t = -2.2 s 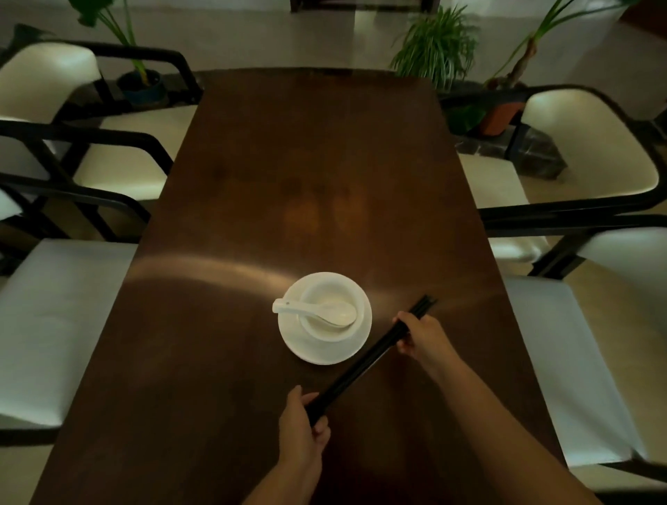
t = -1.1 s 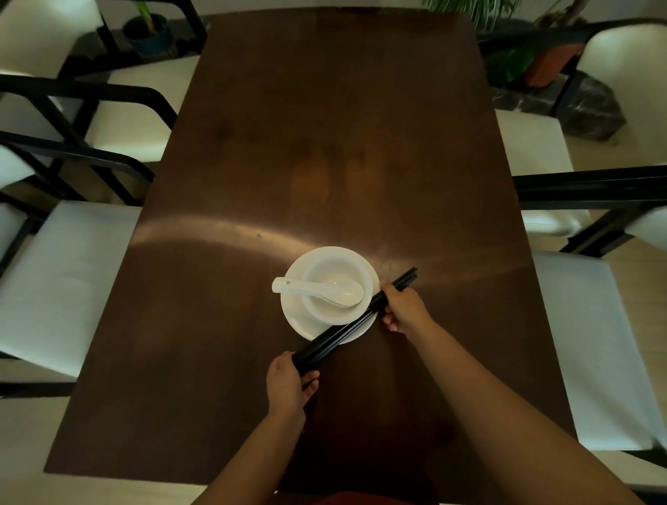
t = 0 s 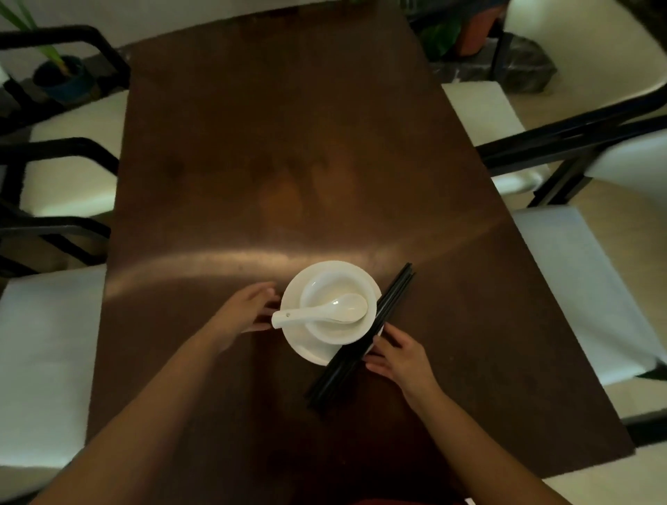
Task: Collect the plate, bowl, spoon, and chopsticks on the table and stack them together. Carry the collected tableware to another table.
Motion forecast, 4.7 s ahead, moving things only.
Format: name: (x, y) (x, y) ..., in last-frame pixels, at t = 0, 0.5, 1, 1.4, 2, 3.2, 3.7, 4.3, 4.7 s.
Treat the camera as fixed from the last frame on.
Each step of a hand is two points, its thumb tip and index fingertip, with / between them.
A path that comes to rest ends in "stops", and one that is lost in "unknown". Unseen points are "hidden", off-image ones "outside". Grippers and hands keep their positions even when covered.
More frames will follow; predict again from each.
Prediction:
bundle of black chopsticks: (362, 338) (363, 343) (398, 355) (463, 394) outside hidden hidden hidden hidden
white plate: (331, 314) (334, 318) (360, 330) (420, 359) outside hidden hidden hidden hidden
small white bowl: (339, 308) (341, 309) (372, 322) (445, 359) outside hidden hidden hidden hidden
white ceramic soup spoon: (322, 312) (326, 315) (357, 329) (425, 360) outside hidden hidden hidden hidden
left hand: (273, 288)/(282, 283) (291, 294)/(304, 285) (319, 308)/(326, 296) (376, 331)/(384, 315) outside unknown
right hand: (371, 334)/(379, 320) (375, 336)/(377, 320) (410, 351)/(411, 332) (481, 394)/(488, 380) outside unknown

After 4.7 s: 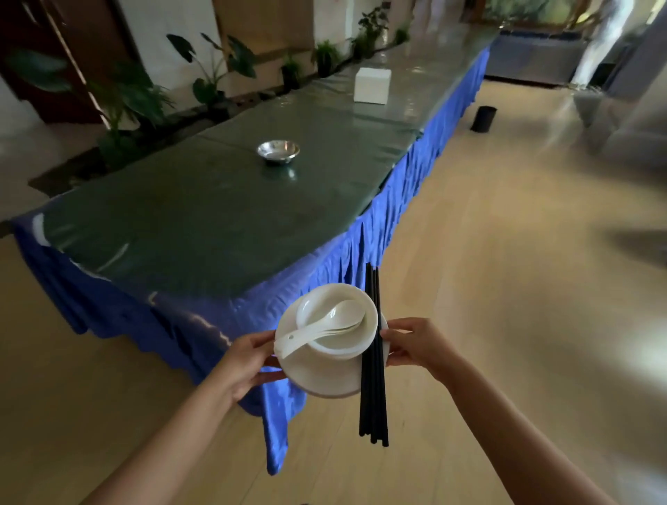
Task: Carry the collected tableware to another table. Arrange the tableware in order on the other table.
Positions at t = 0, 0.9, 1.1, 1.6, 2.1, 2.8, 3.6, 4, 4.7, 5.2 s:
bundle of black chopsticks: (373, 354) (319, 194) (304, 184) (285, 192) (282, 199) (282, 197) (219, 178) (177, 222) (162, 233) (161, 234)
white plate: (331, 343) (295, 209) (283, 201) (270, 213) stops
small white bowl: (337, 321) (294, 191) (282, 184) (267, 197) (266, 206) stops
white ceramic soup spoon: (322, 326) (292, 180) (281, 173) (269, 185) (267, 195) (263, 190) (263, 190) (263, 190) hidden hidden
left hand: (283, 343)/(296, 338) (274, 203)/(276, 201) (267, 197)/(265, 197) (258, 211)/(254, 211) (249, 217)/(253, 219) (298, 210)/(302, 207) (235, 198)/(239, 185) (198, 237)/(180, 238) (202, 247)/(182, 242) (203, 255)/(182, 246)
right hand: (381, 332)/(375, 331) (318, 189)/(315, 185) (302, 180)/(299, 176) (283, 188)/(278, 191) (281, 196)/(279, 200) (256, 192)/(260, 192) (191, 169)/(197, 164) (156, 212)/(159, 209) (154, 229)/(138, 220) (158, 234)/(139, 232)

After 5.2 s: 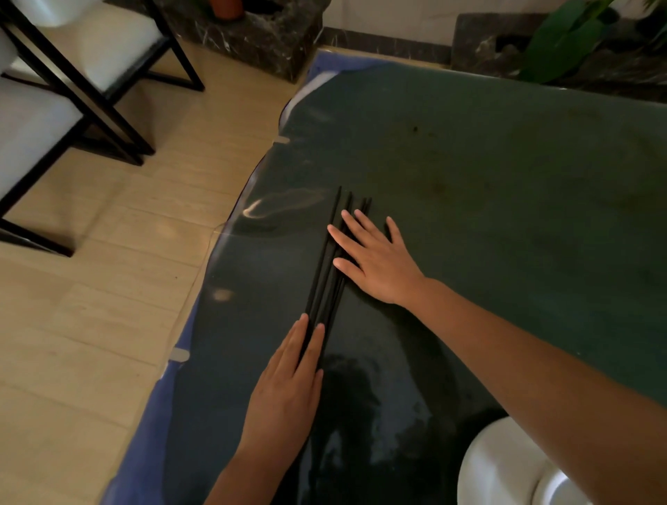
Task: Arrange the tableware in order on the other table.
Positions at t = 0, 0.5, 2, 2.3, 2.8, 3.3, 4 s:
white ceramic soup spoon: hidden hidden outside (555, 432) (428, 286) (421, 282) (423, 281)
left hand: (319, 379)/(318, 330) (323, 374)/(320, 339) outside (513, 472)/outside (406, 322)/(411, 316) (408, 323)/(402, 310) outside/(603, 468)
right hand: (336, 258)/(331, 223) (334, 264)/(335, 226) (652, 487)/(626, 474) (572, 365)/(570, 360) (439, 252)/(431, 248) (427, 246)/(421, 244) (632, 485)/(622, 424)

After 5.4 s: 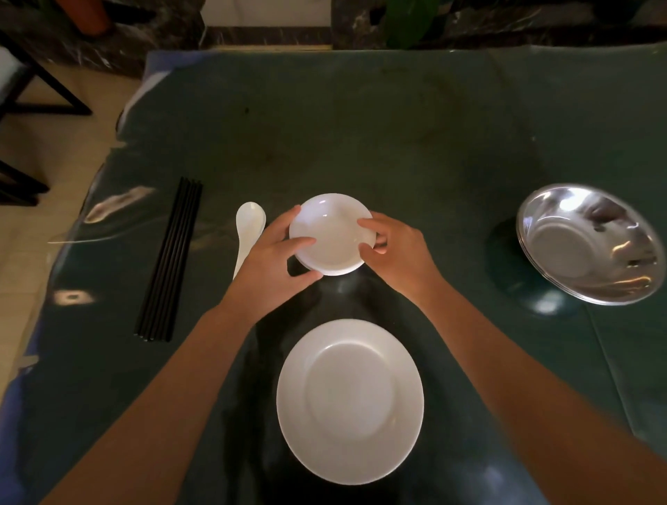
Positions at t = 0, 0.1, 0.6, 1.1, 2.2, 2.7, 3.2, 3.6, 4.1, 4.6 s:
white plate: (350, 400) (350, 400) (350, 400) (351, 397) (439, 297) (436, 296) (428, 243) (431, 240) (437, 221) (437, 221)
small white bowl: (332, 233) (332, 237) (334, 243) (334, 243) (334, 243) (334, 243) (334, 243) (334, 243) (333, 243) (319, 235)
left hand: (317, 276)/(314, 246) (318, 279)/(314, 248) (302, 298)/(295, 252) (284, 407)/(295, 387) (396, 309)/(379, 287) (415, 352)/(429, 337) (408, 299)/(420, 278) (418, 299)/(419, 273) (292, 241)/(297, 244) (280, 239)/(287, 233)
right hand: (360, 246)/(358, 221) (359, 250)/(357, 225) (388, 281)/(391, 252) (414, 402)/(403, 374) (492, 318)/(503, 287) (473, 353)/(469, 335) (462, 301)/(460, 284) (454, 292)/(454, 269) (372, 232)/(373, 229) (356, 230)/(350, 222)

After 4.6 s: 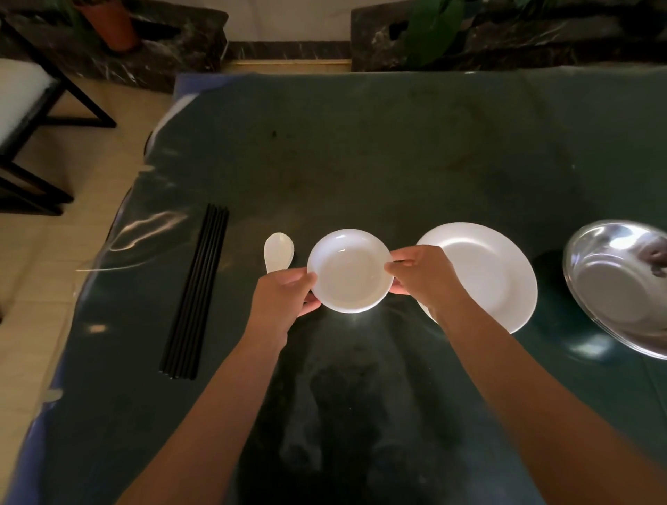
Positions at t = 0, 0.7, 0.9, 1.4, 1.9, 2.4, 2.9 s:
bundle of black chopsticks: (197, 291) (197, 291) (197, 291) (197, 291) (197, 284) (215, 291) (217, 280)
white ceramic soup spoon: (277, 257) (277, 257) (277, 270) (267, 261) (260, 266) stops
left hand: (311, 275)/(320, 272) (271, 346)/(274, 311) (269, 340)/(275, 314) (261, 321)/(264, 301) (208, 368)/(173, 317) (219, 351)/(198, 315) (206, 379)/(217, 347)
right hand: (390, 266)/(383, 256) (294, 227)/(288, 209) (288, 235)/(276, 231) (279, 227)/(267, 231) (235, 219)/(200, 207) (230, 219)/(210, 224) (225, 208)/(223, 195)

